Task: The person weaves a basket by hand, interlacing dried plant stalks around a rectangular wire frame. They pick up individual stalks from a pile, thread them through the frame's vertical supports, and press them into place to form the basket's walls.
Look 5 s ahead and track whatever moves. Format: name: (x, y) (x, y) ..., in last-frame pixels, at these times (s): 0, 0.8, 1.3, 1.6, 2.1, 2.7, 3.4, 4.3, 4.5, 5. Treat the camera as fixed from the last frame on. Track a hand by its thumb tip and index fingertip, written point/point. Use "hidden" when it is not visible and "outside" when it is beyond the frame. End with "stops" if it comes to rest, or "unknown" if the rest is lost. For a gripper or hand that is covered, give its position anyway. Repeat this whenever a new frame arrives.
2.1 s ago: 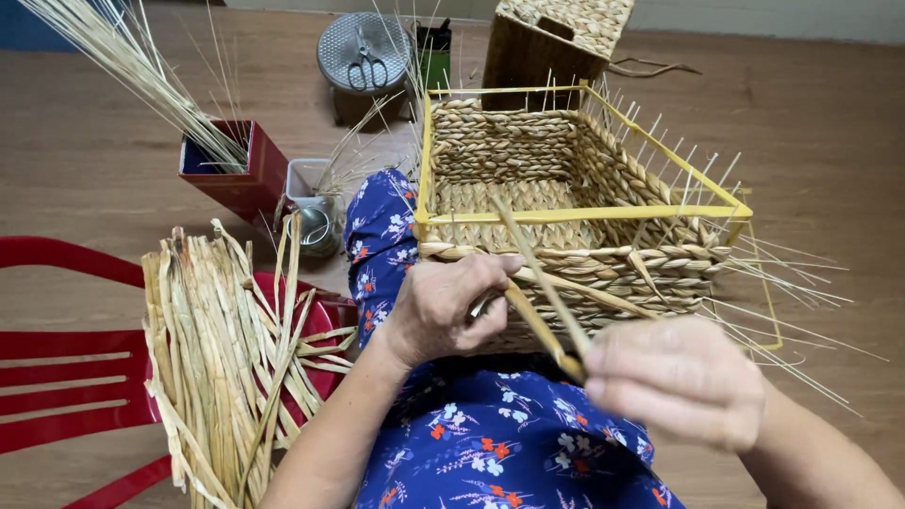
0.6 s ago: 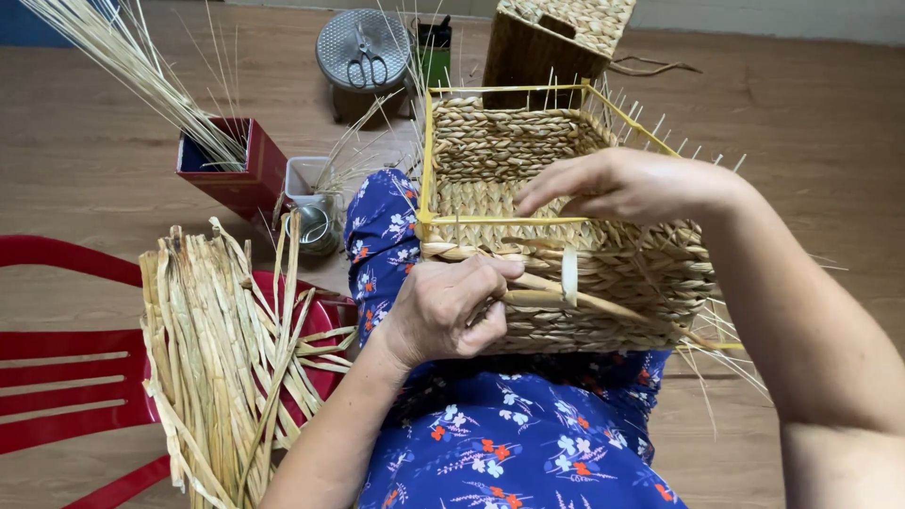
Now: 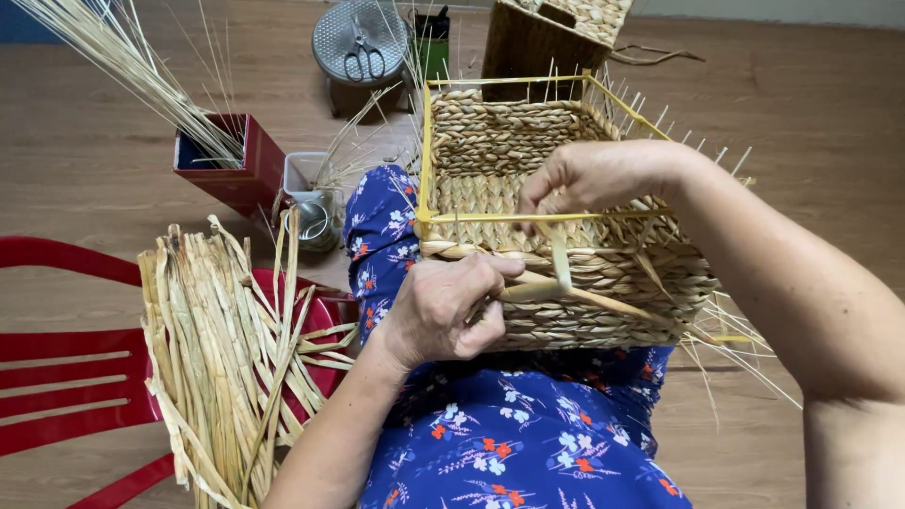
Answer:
pale dried stalk with white tip: (560, 266) (545, 191) (567, 230) (607, 261) (311, 279) (336, 345) (544, 381) stops
tan dried stalk: (622, 307) (615, 293) (654, 343) (648, 326) (633, 335) (554, 224) (499, 198) (441, 198) stops
left hand: (489, 300)/(488, 291) (505, 260)/(496, 244) (511, 252)/(509, 234) (577, 263)/(567, 240) (405, 214)/(454, 228) (439, 281)/(460, 276) (494, 239)/(490, 227) (500, 250)/(492, 234) (506, 261)/(498, 249) (502, 264)/(502, 243)
right hand: (529, 226)/(517, 237) (596, 134)/(591, 125) (600, 221)/(587, 226) (609, 212)/(578, 215) (603, 224)/(605, 216) (564, 213)/(555, 185) (534, 207)/(492, 167) (495, 196)/(498, 191) (516, 274)/(520, 232) (544, 261)/(531, 245)

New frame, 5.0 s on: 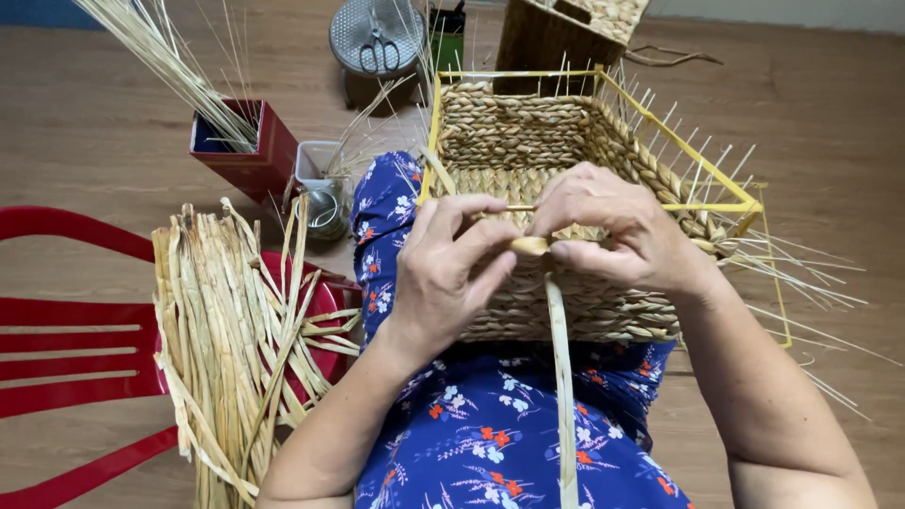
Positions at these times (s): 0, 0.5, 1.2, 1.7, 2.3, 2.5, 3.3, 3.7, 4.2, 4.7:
pale dried stalk with white tip: (563, 382) (563, 382) (325, 163) (356, 116) (316, 272) (340, 245) (358, 264) (334, 258) (407, 241) (329, 262)
tan dried stalk: (450, 187) (414, 225) (500, 275) (460, 344) (450, 348) (452, 350) (441, 332) (404, 296) (325, 219) (392, 212)
left hand: (513, 255)/(513, 233) (534, 296)/(528, 290) (475, 324)/(482, 292) (507, 251)/(510, 231) (470, 250)/(460, 237) (480, 233)/(473, 233) (405, 269)/(406, 247) (459, 284)/(477, 230) (452, 239)/(449, 240) (448, 296)/(438, 280)
right hand: (554, 253)/(542, 236) (584, 231)/(541, 208) (516, 237)/(509, 209) (533, 224)/(531, 205) (506, 222)/(505, 212) (508, 221)/(505, 212) (516, 214)/(520, 197) (519, 251)/(510, 219) (490, 230)/(486, 223) (500, 225)/(502, 211)

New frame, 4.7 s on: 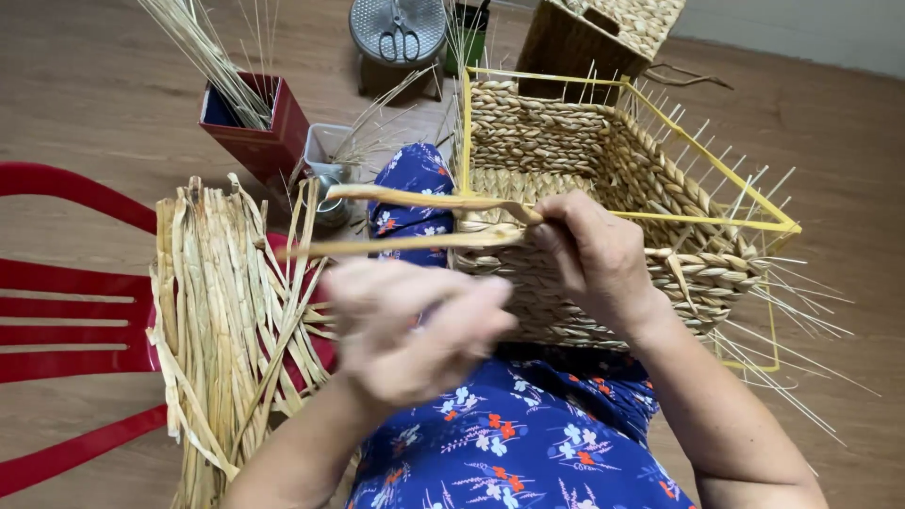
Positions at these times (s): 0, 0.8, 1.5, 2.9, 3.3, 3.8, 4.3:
pale dried stalk with white tip: (396, 243) (401, 210) (412, 223) (455, 259) (437, 233) (411, 180) (473, 193)
tan dried stalk: (431, 201) (492, 228) (480, 254) (370, 220) (379, 231) (450, 269) (402, 316)
left hand: (498, 291)/(493, 274) (505, 247)/(490, 201) (473, 275)/(466, 254) (434, 230)/(426, 196) (435, 247)/(436, 221) (463, 269)/(457, 260) (465, 208)/(480, 201)
right hand: (537, 226)/(543, 212) (526, 231)/(514, 209) (539, 245)/(535, 221) (509, 209)/(516, 195) (482, 242)/(478, 206) (489, 220)/(486, 205) (500, 248)/(488, 206)

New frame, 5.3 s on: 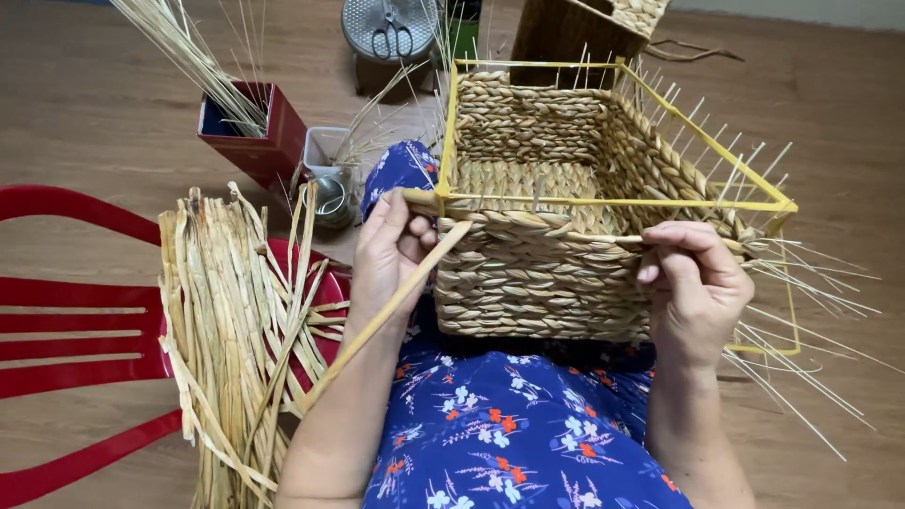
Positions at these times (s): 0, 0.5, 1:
pale dried stalk with white tip: (420, 199) (380, 211) (371, 209)
left hand: (394, 196)/(406, 196) (343, 197)/(354, 192) (309, 265)/(261, 240)
right hand: (669, 248)/(661, 235) (627, 260)/(622, 234) (471, 226)/(436, 157)

